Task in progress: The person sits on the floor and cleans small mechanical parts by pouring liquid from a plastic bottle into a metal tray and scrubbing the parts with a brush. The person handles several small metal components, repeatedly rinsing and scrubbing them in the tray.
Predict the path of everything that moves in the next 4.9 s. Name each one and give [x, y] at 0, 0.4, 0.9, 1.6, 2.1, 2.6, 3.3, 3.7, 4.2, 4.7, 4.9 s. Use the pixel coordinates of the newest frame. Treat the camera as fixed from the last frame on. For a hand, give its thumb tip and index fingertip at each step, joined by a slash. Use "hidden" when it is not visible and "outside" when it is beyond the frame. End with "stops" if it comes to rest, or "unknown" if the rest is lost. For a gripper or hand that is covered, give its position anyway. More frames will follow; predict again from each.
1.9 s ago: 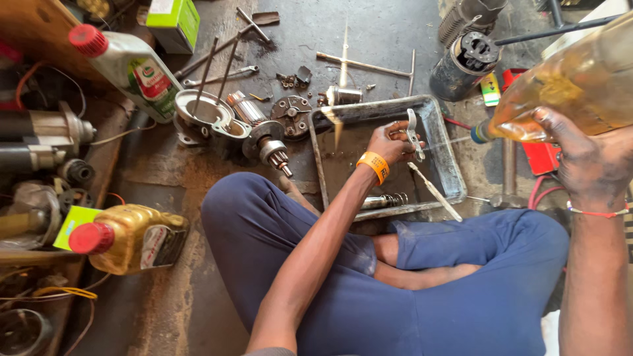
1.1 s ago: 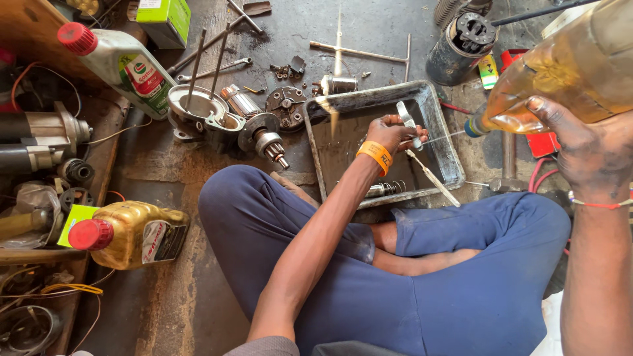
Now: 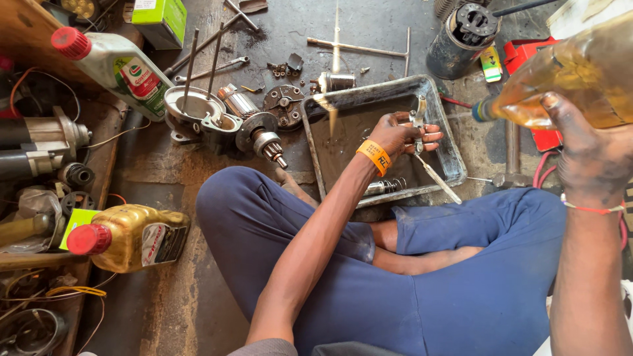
clear plastic bottle with blue cap: [576, 79] [574, 82] [566, 90] [580, 108] [578, 80] [568, 74] [557, 119] [556, 119] [556, 119] [555, 115] [554, 106]
forked metal lever: [418, 124] [422, 124] [419, 112] [409, 108] [419, 120] [422, 120] [407, 107] [404, 102] [407, 104] [409, 114] [411, 115]
left hand: [421, 131]/[417, 113] [424, 132]/[421, 117] [425, 121]/[426, 92] [409, 114]/[413, 93] [424, 114]/[428, 119] [427, 119]/[431, 123] [406, 89]/[412, 114] [411, 96]/[407, 121] [406, 94]/[410, 127] [405, 103]/[412, 110] [404, 101]/[416, 114]
right hand: [555, 99]/[570, 67] [561, 109]/[566, 77] [563, 103]/[595, 76] [594, 114]/[583, 98] [572, 88]/[572, 78] [560, 87]/[571, 68] [549, 123]/[540, 107] [553, 125]/[543, 111] [554, 123]/[545, 108] [551, 124]/[559, 106] [538, 119]/[591, 95]

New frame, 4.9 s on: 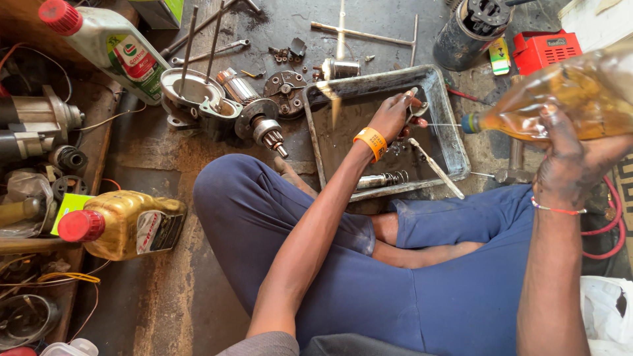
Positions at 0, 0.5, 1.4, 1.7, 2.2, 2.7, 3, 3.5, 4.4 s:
clear plastic bottle with blue cap: [566, 101] [563, 76] [545, 81] [545, 80] [551, 80] [551, 85] [553, 80] [548, 82] [548, 77]
forked metal lever: [415, 107] [418, 108] [412, 121] [414, 120] [413, 124] [417, 128] [422, 127] [424, 131] [421, 136]
left hand: [409, 92]/[420, 105] [419, 116]/[422, 115] [418, 111]/[414, 124] [417, 112]/[418, 122] [423, 112]/[414, 125] [430, 118]/[422, 126] [427, 116]/[429, 126] [422, 120]/[430, 121] [426, 118]/[438, 122]
right hand: [549, 113]/[605, 90] [531, 113]/[589, 85] [520, 108]/[577, 74] [519, 104]/[571, 75] [530, 97]/[558, 68] [548, 93]/[578, 67] [545, 90]/[572, 67] [535, 91]/[554, 69] [533, 93]/[553, 63]

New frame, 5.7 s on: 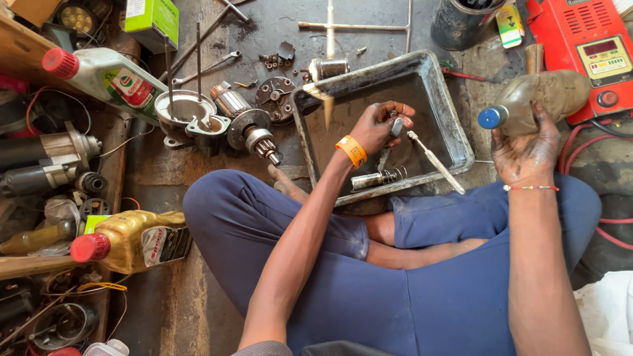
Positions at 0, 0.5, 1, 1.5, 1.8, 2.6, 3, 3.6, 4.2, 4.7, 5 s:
clear plastic bottle with blue cap: [539, 101] [534, 103] [528, 104] [529, 104] [551, 91] [509, 43] [502, 38] [513, 31] [514, 36] [506, 44] [521, 43]
forked metal lever: [392, 138] [404, 131] [398, 134] [388, 135] [381, 152] [391, 128] [399, 128] [393, 119] [390, 121] [393, 117] [397, 113]
left hand: [402, 120]/[411, 115] [398, 125]/[411, 109] [396, 118]/[402, 128] [378, 126]/[386, 124] [386, 128]/[397, 124] [403, 105]/[413, 105] [398, 108]/[406, 96] [398, 104]/[396, 90] [387, 104]/[394, 95] [384, 103]/[395, 95] [388, 93]/[397, 87]
right hand: [542, 103]/[522, 98] [543, 105]/[519, 100] [539, 106]/[508, 102] [541, 106]/[510, 102] [534, 100]/[531, 90] [477, 85]/[556, 36] [469, 97]/[528, 55] [487, 86]/[548, 39] [496, 74]/[548, 26] [490, 86]/[548, 35] [502, 86]/[574, 32]

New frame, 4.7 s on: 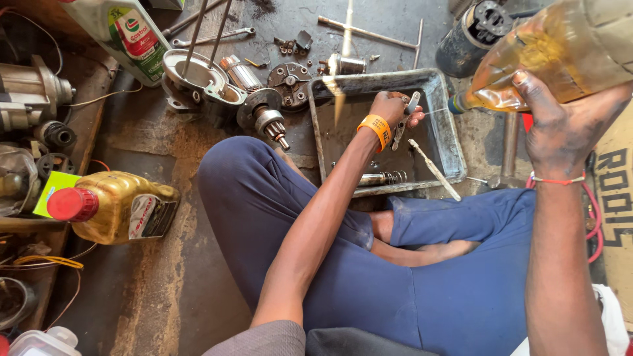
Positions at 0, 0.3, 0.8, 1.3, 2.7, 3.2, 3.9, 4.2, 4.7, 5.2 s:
clear plastic bottle with blue cap: [554, 59] [569, 61] [544, 117] [543, 129] [540, 128] [541, 128] [539, 126] [533, 126] [531, 129] [562, 129]
forked metal lever: [405, 120] [410, 117] [410, 100] [401, 90] [386, 80] [363, 80] [301, 56] [301, 54] [295, 58] [278, 57]
left hand: [401, 104]/[411, 100] [407, 96]/[414, 93] [421, 91]/[419, 83] [423, 82]/[424, 73] [415, 74]/[412, 70] [382, 62]/[379, 57] [313, 34]/[309, 31] [308, 37]/[307, 33] [305, 38]/[302, 37] [384, 179]/[385, 168]
right hand: [530, 94]/[592, 57] [547, 93]/[613, 58] [535, 120]/[533, 105] [535, 135]/[513, 125] [536, 138]/[513, 127] [538, 139]/[509, 130] [533, 140]/[505, 132] [528, 139]/[501, 133] [531, 138]/[501, 134] [554, 143]/[498, 133]

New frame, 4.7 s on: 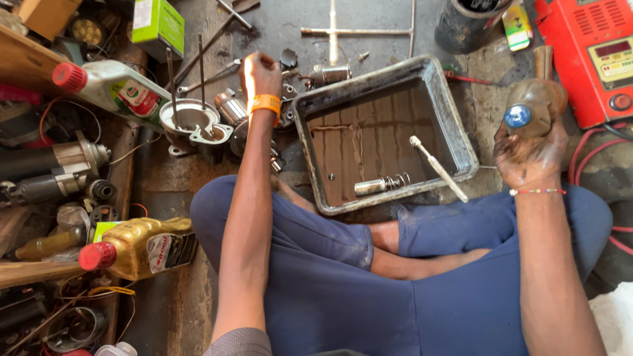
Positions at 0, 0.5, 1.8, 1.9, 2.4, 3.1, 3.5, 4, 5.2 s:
clear plastic bottle with blue cap: [534, 107] [560, 109] [549, 114] [533, 118] stops
forked metal lever: [284, 75] [267, 79] stops
white toothbrush: [439, 169] [439, 169] [439, 169] [439, 169] [417, 161] [385, 152] [377, 179] [412, 138] [397, 154]
cylindrical metal plunger: [371, 187] [371, 187] [371, 187] [353, 189] [352, 169] [326, 163] [326, 154] [333, 151] [350, 121]
metal coil spring: [399, 181] [399, 181] [399, 181] [382, 180] [366, 156] [340, 184] [332, 168] [352, 184] [352, 184]
left hand: [273, 63]/[269, 63] [384, 183]/[386, 171] [370, 183]/[375, 179] [370, 176]/[371, 169] [350, 160]/[348, 159] [335, 151]/[323, 159] [334, 144]/[320, 151] [332, 129]/[325, 149] [361, 126]/[352, 112]
right hand: [558, 107]/[522, 107] [583, 112]/[505, 113] [521, 131]/[491, 136] [479, 141]/[463, 144] [412, 172]/[419, 152] [389, 164]/[385, 149] [385, 186]/[376, 174] [417, 149]/[414, 138] [402, 162]/[399, 148]

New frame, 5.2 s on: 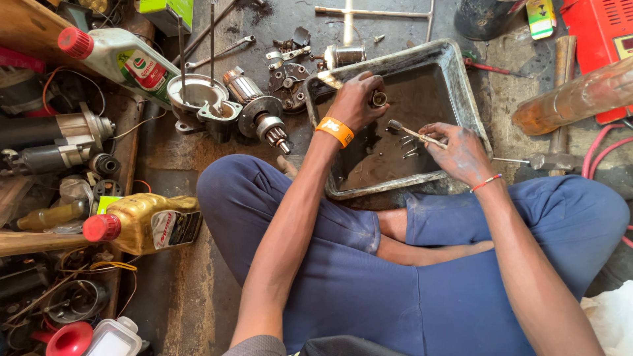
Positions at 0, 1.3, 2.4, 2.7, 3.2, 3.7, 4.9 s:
cylindrical metal plunger: [378, 98] [385, 94] [387, 117] [387, 120] [398, 115] [396, 124] [406, 123]
left hand: [386, 105]/[378, 89] [389, 102]/[388, 81] [381, 118]/[374, 103] [378, 124]/[370, 114] [385, 128]/[386, 127] [387, 134]/[387, 134] [410, 128]/[397, 127]
right hand: [427, 145]/[425, 130] [432, 139]/[432, 128] [431, 148]/[428, 136] [440, 141]/[438, 129] [424, 143]/[419, 129] [418, 146]/[414, 135] [429, 142]/[424, 132]

